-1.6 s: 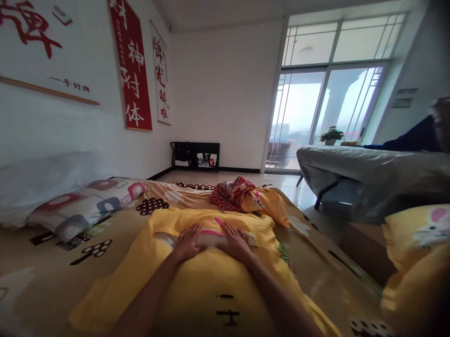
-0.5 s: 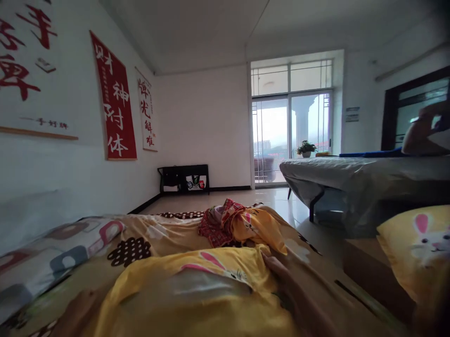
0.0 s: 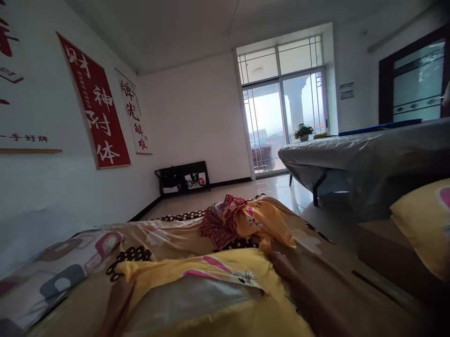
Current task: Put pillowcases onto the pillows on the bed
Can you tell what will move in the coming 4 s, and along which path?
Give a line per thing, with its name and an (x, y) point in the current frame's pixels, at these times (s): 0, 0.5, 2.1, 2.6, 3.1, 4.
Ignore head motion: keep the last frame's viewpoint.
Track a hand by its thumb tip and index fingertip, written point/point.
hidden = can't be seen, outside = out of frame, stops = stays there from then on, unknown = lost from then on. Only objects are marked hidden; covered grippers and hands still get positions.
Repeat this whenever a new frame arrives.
yellow rabbit-print pillowcase: hidden (213, 325) (213, 325) (213, 325) (208, 309) (210, 314)
white pillow: hidden (192, 297) (192, 297) (192, 297) (171, 316) (173, 311)

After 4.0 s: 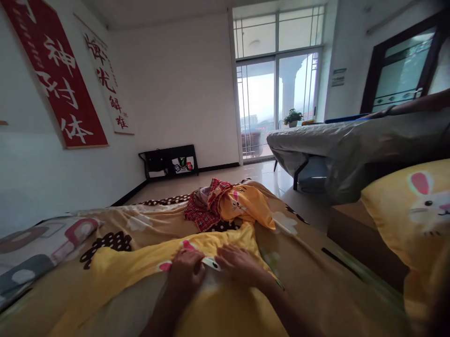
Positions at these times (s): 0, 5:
yellow rabbit-print pillowcase: (186, 295) (161, 297)
white pillow: (144, 300) (153, 318)
right hand: (218, 261)/(216, 253) (232, 235)/(222, 229)

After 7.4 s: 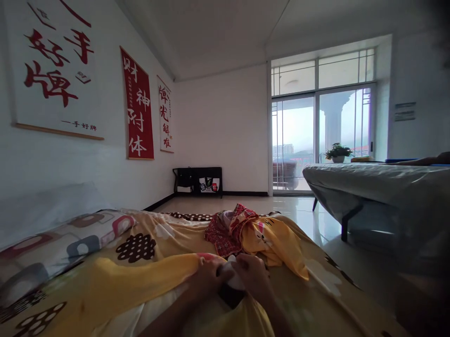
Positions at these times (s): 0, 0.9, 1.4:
yellow rabbit-print pillowcase: (162, 298) (153, 297) (144, 312)
white pillow: (172, 307) (170, 312) (154, 327)
left hand: (233, 272)/(229, 272) (224, 272)/(224, 273) (219, 311)/(225, 308)

